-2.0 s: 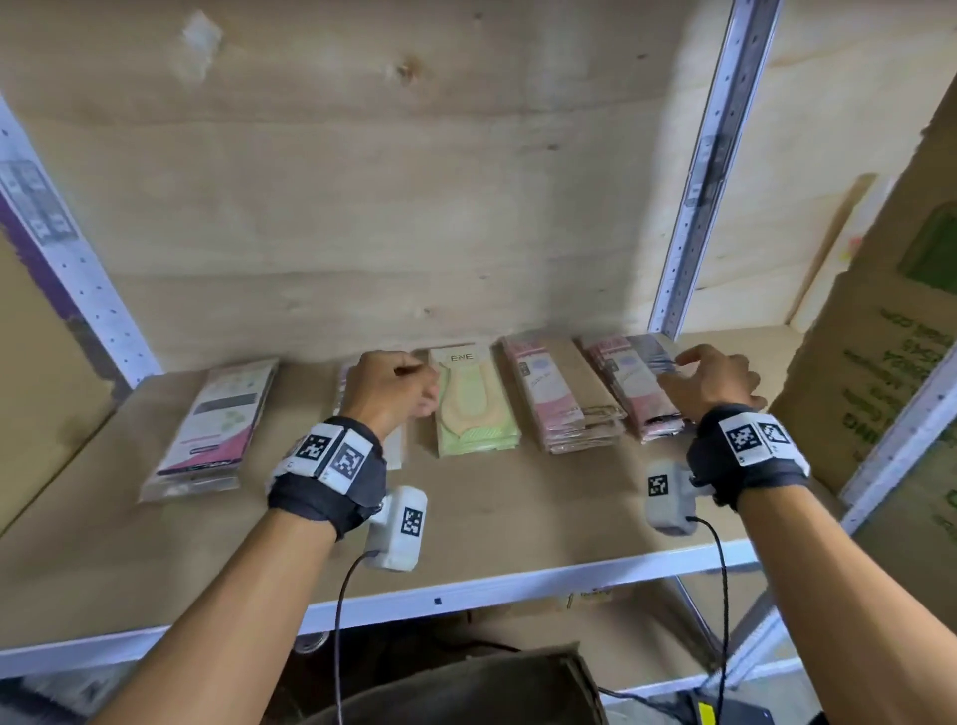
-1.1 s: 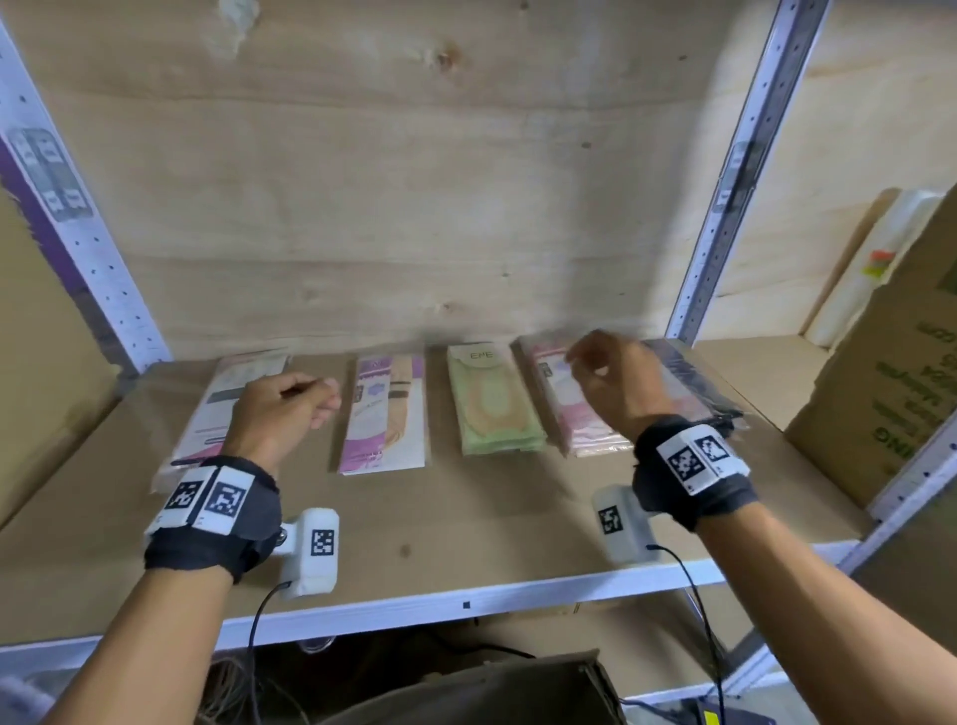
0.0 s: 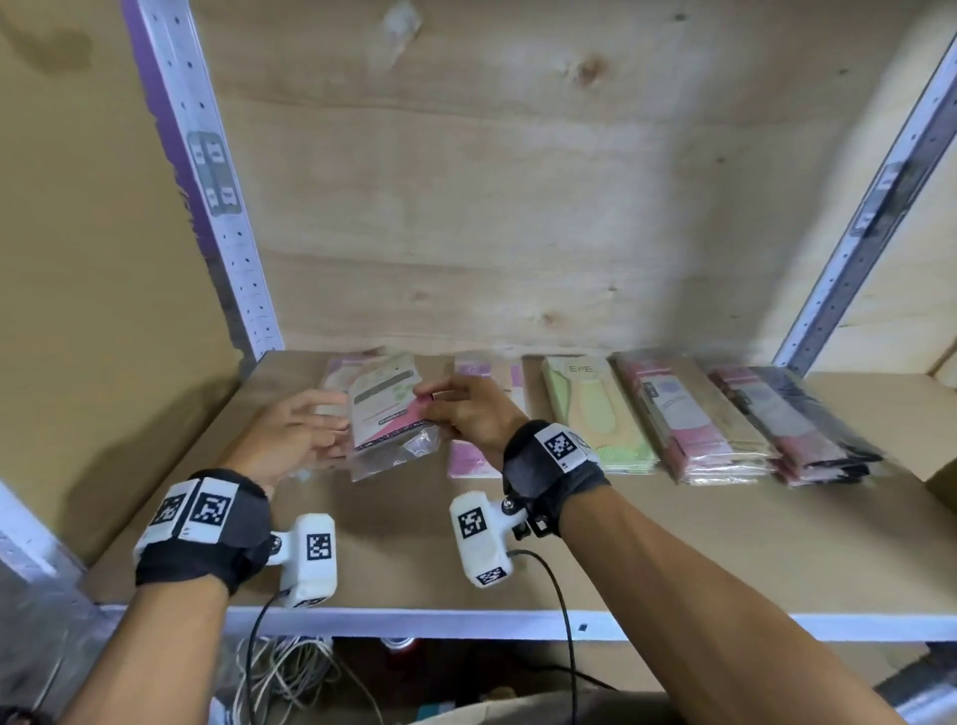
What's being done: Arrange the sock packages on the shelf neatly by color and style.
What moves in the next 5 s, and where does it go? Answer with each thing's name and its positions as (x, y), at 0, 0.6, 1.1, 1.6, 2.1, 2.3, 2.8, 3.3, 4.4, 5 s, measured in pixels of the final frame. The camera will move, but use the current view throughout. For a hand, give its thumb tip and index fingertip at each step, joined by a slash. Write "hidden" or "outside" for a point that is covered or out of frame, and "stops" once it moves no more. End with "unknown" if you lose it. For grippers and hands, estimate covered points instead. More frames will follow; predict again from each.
black stocking package with pink label: (387, 410) (521, 396) (555, 482) (553, 471) (565, 446) (580, 423) (683, 366) (803, 378) (798, 413) (798, 413)
beige sock package with purple label: (338, 381) (338, 381) (338, 381) (338, 381) (338, 381) (338, 381) (338, 381) (338, 381) (338, 381) (352, 407)
left hand: (332, 443)/(349, 409) (505, 356)/(499, 356) (471, 366)/(474, 397) (490, 380)/(514, 393) (474, 354)/(503, 404) (545, 390)/(562, 416) (666, 350)/(658, 380) (807, 408)/(776, 391) (752, 375)/(733, 378) (351, 401)/(347, 412)
right hand: (423, 415)/(418, 400) (569, 367)/(553, 383) (577, 446)/(581, 468) (576, 446)/(568, 459) (596, 430)/(594, 428) (604, 403)/(602, 410) (726, 363)/(724, 370) (839, 415)/(846, 395) (849, 381)/(839, 378) (467, 409)/(458, 407)

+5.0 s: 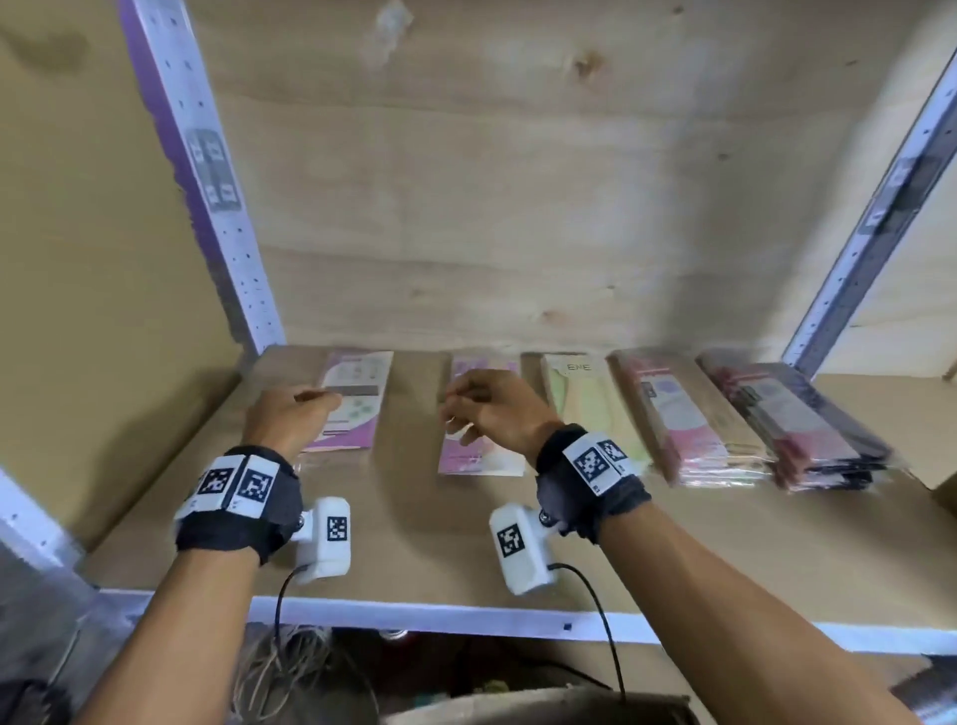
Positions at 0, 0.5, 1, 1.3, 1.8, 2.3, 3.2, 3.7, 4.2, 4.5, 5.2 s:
beige sock package with purple label: (348, 402) (368, 410) (455, 361) (536, 458) (592, 539) (575, 528) (579, 525) (563, 479) (572, 452) (548, 415) (544, 412)
left hand: (343, 398)/(339, 408) (312, 414)/(321, 414) (439, 329)/(429, 330) (526, 372)/(518, 390) (525, 420)/(532, 429) (532, 395)/(512, 444) (523, 374)/(532, 419) (538, 393)/(536, 447) (547, 390)/(553, 419) (514, 381)/(529, 424) (511, 388)/(521, 423)
right hand: (455, 407)/(447, 404) (385, 421)/(387, 403) (533, 346)/(505, 354) (596, 378)/(607, 421) (597, 446)/(615, 478) (580, 454)/(584, 477) (582, 452)/(595, 479) (605, 396)/(594, 440) (619, 388)/(587, 421) (601, 400)/(570, 420) (591, 408)/(569, 428)

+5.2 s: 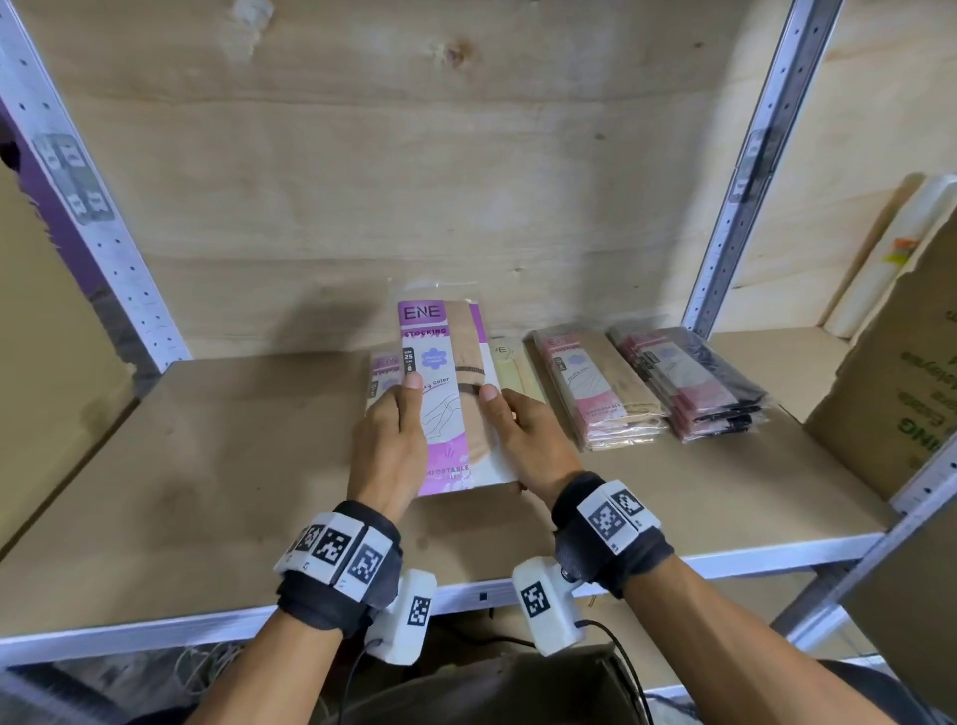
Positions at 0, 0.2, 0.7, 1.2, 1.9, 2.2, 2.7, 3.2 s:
beige sock package with purple label: (452, 395) (456, 402) (456, 471) (485, 445) (424, 381) (401, 389) (400, 399) (399, 402)
left hand: (409, 373)/(427, 408) (413, 380)/(437, 403) (399, 367)/(393, 430) (460, 470)/(460, 444) (394, 420)/(386, 390) (374, 426)/(364, 401) (379, 436)/(376, 415) (365, 367)/(368, 372)
right hand: (487, 384)/(475, 407) (489, 393)/(467, 406) (484, 393)/(472, 425) (509, 375)/(493, 398) (440, 394)/(462, 373) (414, 402)/(441, 380) (419, 413)/(438, 401) (431, 378)/(431, 376)

